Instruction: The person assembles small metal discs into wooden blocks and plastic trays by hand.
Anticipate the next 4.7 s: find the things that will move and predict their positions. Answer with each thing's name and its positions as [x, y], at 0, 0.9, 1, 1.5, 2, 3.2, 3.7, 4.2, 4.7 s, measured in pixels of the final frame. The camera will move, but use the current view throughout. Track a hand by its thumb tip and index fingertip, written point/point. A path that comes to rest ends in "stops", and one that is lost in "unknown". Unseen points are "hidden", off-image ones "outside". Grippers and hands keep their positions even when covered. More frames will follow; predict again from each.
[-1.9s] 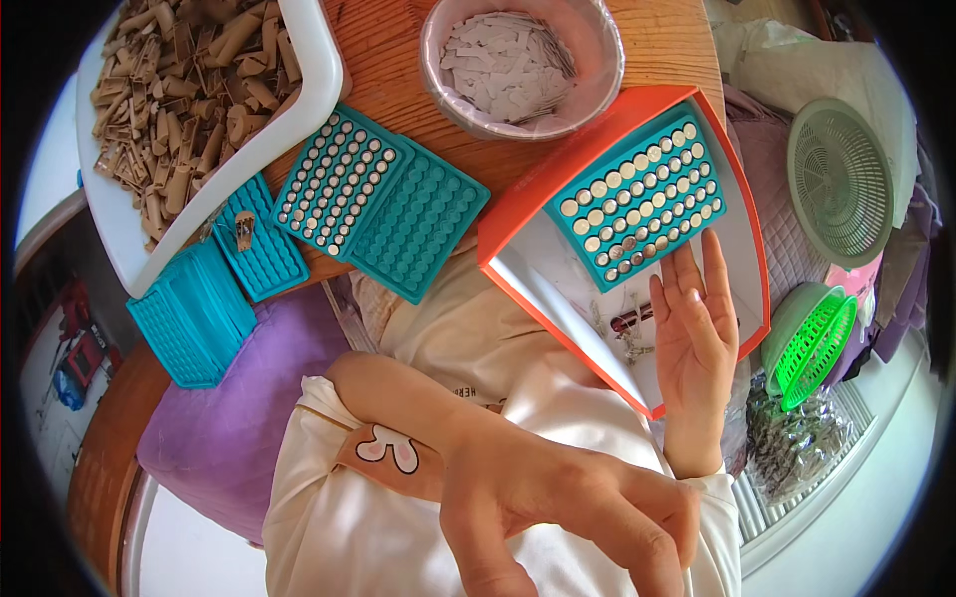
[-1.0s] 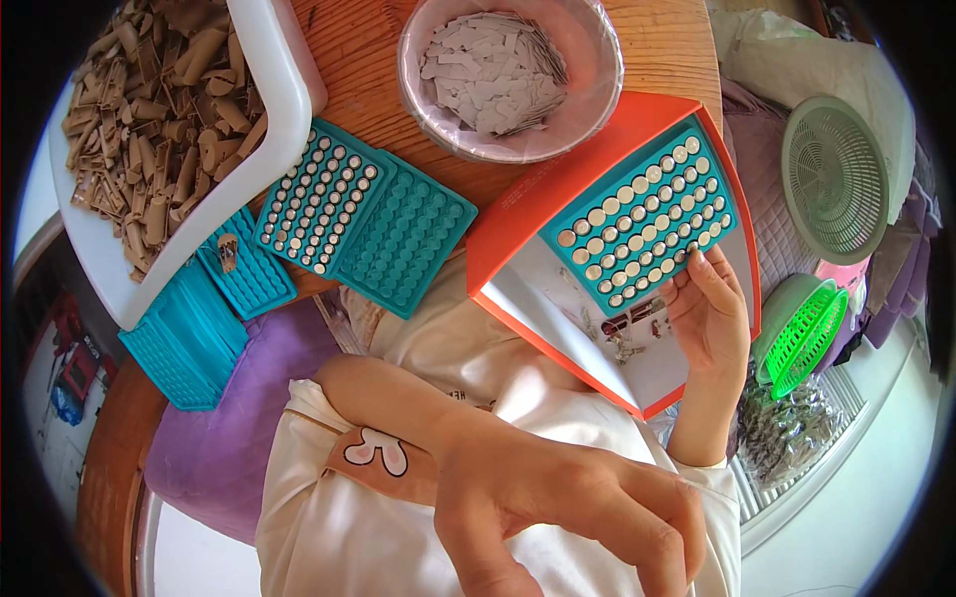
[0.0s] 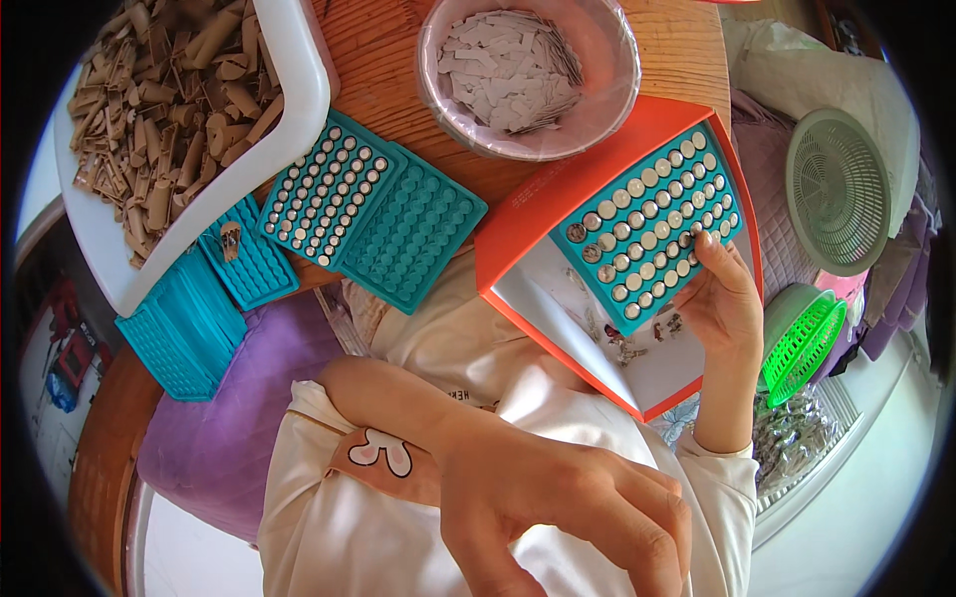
stack of teal trays with metal discs: [651, 227] [684, 225] [686, 225] [694, 239] [701, 252] [741, 353] [684, 402] [600, 413] [592, 410]
left hand: outside [548, 581]/[632, 568] [557, 581]/[642, 562] [551, 565]/[647, 555] [548, 553]/[643, 539] [608, 272]/[647, 231] [622, 426]/[650, 375] [563, 457]/[579, 368] [536, 458]/[535, 344]
right hand: [705, 235]/[684, 214] [727, 236]/[700, 206] [729, 232]/[701, 203] unknown

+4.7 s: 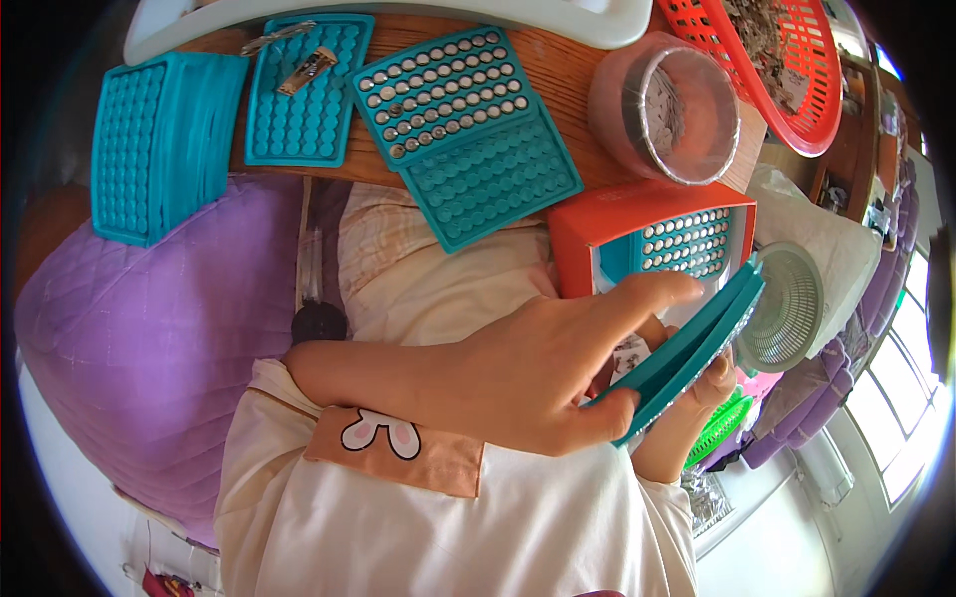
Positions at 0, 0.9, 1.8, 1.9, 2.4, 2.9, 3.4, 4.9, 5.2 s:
stack of teal trays with metal discs: [684, 355] [616, 299] [645, 283] [659, 291] hidden hidden hidden [479, 314] [581, 303]
teal tray with metal discs: [441, 94] [457, 88] [607, 193] [648, 215] [676, 268] [620, 250] [624, 259] [481, 299] [584, 286]
empty teal tray: [493, 176] [493, 176] [493, 176] [493, 176] [493, 176] [493, 176] [367, 107] [484, 284] [594, 229]
left hand: [623, 402]/[674, 283] [428, 132]/[449, 36] [548, 288]/[591, 106] [581, 301]/[644, 138] [611, 327]/[710, 241] [436, 189]/[440, 106] [332, 191]/[323, 145] [404, 330]/[359, 261] [489, 243]/[468, 239]
right hand: [718, 373]/[692, 315] [675, 329]/[641, 273] [713, 339]/[662, 260] [723, 344]/[667, 256] [728, 353]/[668, 253] [680, 303]/[646, 248] [686, 317]/[663, 248] [550, 306]/[585, 270] [655, 267]/[689, 244]

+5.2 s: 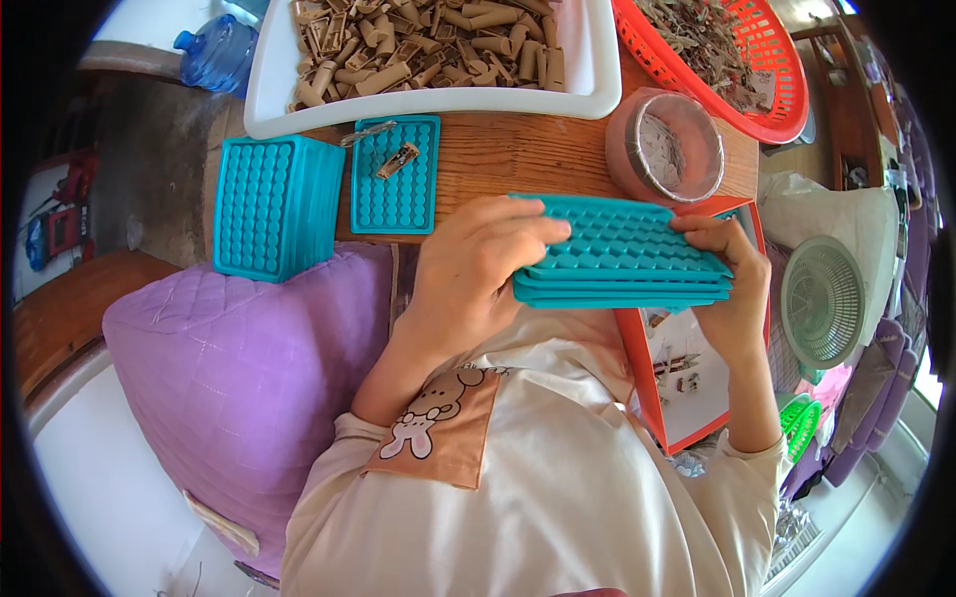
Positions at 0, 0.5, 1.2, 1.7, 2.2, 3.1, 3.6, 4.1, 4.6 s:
empty teal tray: [620, 243] [543, 178] [530, 178] [538, 178] stops
orange cardboard box: [690, 336] [690, 336] [690, 336] [690, 336] [686, 320] [728, 393] [746, 365] [735, 356] [731, 366]
left hand: [552, 261]/[539, 249] [490, 228]/[480, 198] [497, 215]/[500, 186] [542, 229]/[541, 191] [644, 255]/[626, 227] [708, 330]/[728, 308] [711, 344]/[725, 315] [706, 370]/[716, 333] [699, 399]/[696, 369]
right hand: [675, 267]/[693, 241] [643, 185]/[629, 178] [545, 177]/[543, 167] [807, 397]/[807, 383] [735, 404]/[721, 369] [735, 486]/[733, 458] [781, 409]/[773, 400] [773, 378]/[780, 374] [779, 370]/[789, 364]

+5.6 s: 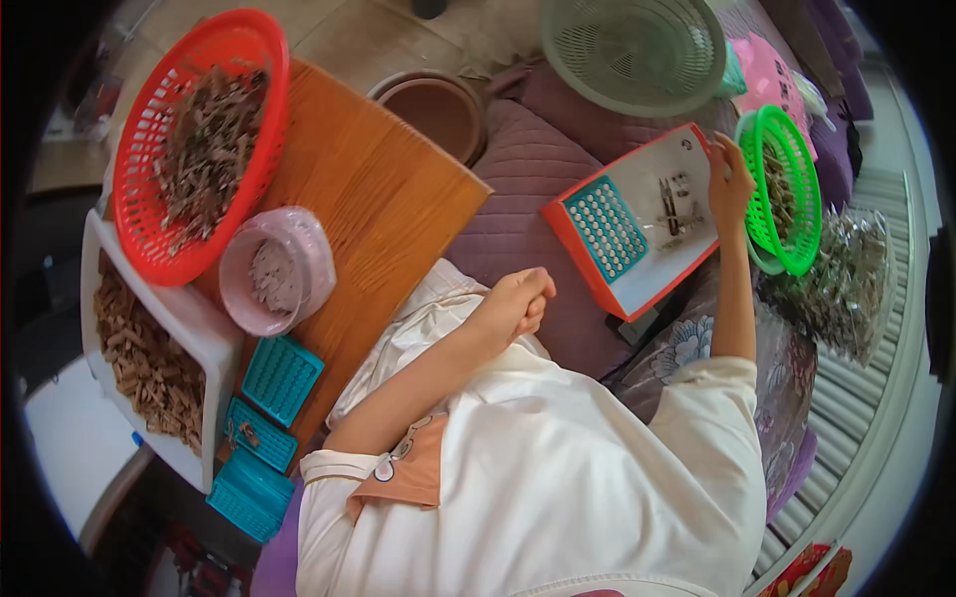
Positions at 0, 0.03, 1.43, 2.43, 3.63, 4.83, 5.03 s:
empty teal tray: [281, 379] [281, 379] [283, 374] [310, 478] [260, 433] stops
orange cardboard box: [639, 221] [639, 220] [488, 318] [488, 318] [488, 318] [615, 235] [625, 225]
small brown block housing: [248, 433] [248, 433] [248, 433] [255, 432] [311, 413] [352, 381] [381, 381]
left hand: [553, 282]/[556, 291] [551, 283]/[554, 290] [316, 388]/[261, 350] [347, 487]/[285, 472] [282, 428]/[269, 414] [344, 388]/[353, 352] [380, 388]/[389, 354]
right hand: [715, 147]/[718, 132] [717, 150]/[719, 135] [262, 586]/outside [256, 420]/[249, 418] [311, 401]/[279, 385] [622, 256]/[598, 248] [625, 255]/[611, 241]

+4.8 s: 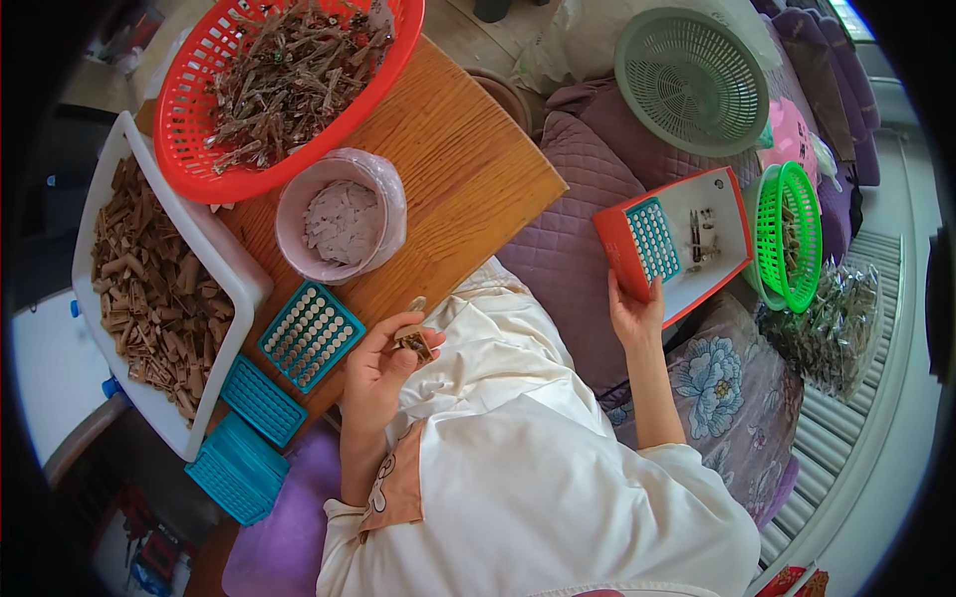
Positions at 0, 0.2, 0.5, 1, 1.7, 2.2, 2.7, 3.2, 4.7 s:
orange cardboard box: [677, 243] [681, 238] [684, 235] [717, 219] [717, 219] [717, 219] [695, 220] [674, 174] [694, 173]
small brown block housing: [414, 345] [445, 349] [451, 348] [444, 350] [471, 340] [527, 328] [520, 349] [529, 358] [517, 286]
grey-green plastic colander: [690, 82] [690, 82] [690, 82] [694, 85] [665, 302] [623, 358] [632, 329] [632, 329] [618, 283]
left hand: [410, 349]/[417, 315] [451, 354]/[457, 322] [455, 354]/[463, 324] [445, 352]/[453, 323] [475, 342]/[489, 313] [526, 344]/[539, 327] [521, 364]/[537, 352] [533, 371]/[545, 358] [520, 299]/[532, 286]
right hand: [655, 272]/[633, 262] [654, 273]/[641, 259] [663, 269]/[641, 261] [723, 143]/[749, 170] [737, 301]/[729, 288] [694, 292]/[678, 285] [706, 266]/[707, 257] [715, 211]/[713, 204] [688, 293]/[698, 288]

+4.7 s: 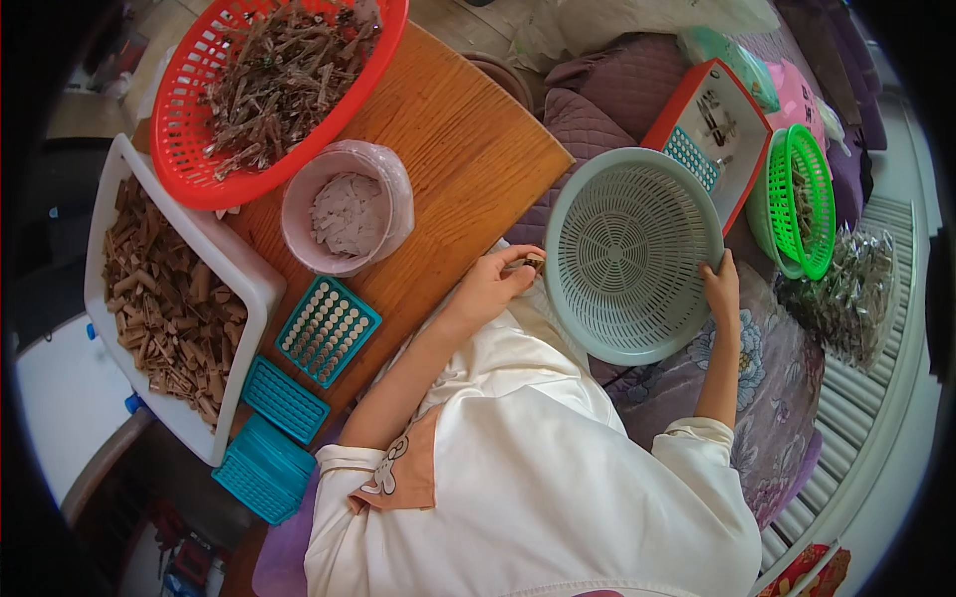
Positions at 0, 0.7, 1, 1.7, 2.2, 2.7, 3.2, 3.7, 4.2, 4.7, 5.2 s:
teal tray with metal discs: [327, 330] [327, 330] [327, 330] [327, 330] [327, 330] [331, 326] [350, 302] [325, 320] stops
small brown block housing: [530, 264] [396, 309] [346, 341] [361, 366] [320, 389] [324, 380] [337, 366] [339, 377] [359, 365] stops
pink plastic-lined tub of white tabs: [347, 209] [347, 209] [347, 209] [347, 209] [347, 209] [390, 163] [418, 136] stops
left hand: [534, 277]/[545, 263] [385, 321]/[383, 267] [323, 362]/[317, 312] [351, 372]/[342, 338] [308, 387]/[307, 365] [312, 377]/[315, 356] [326, 363]/[328, 339] [328, 381]/[328, 342] [350, 363]/[352, 328] [358, 374]/[357, 349] [364, 368]/[356, 335]
right hand: [705, 262]/[714, 257] [443, 319]/[429, 276] [384, 331]/[380, 309] [367, 356]/[354, 332] [373, 286]/[354, 260] [436, 209]/[434, 188] [442, 194]/[430, 177] [354, 247]/[339, 249] [368, 346]/[350, 347] [367, 250]/[349, 245] [370, 351]/[351, 353]

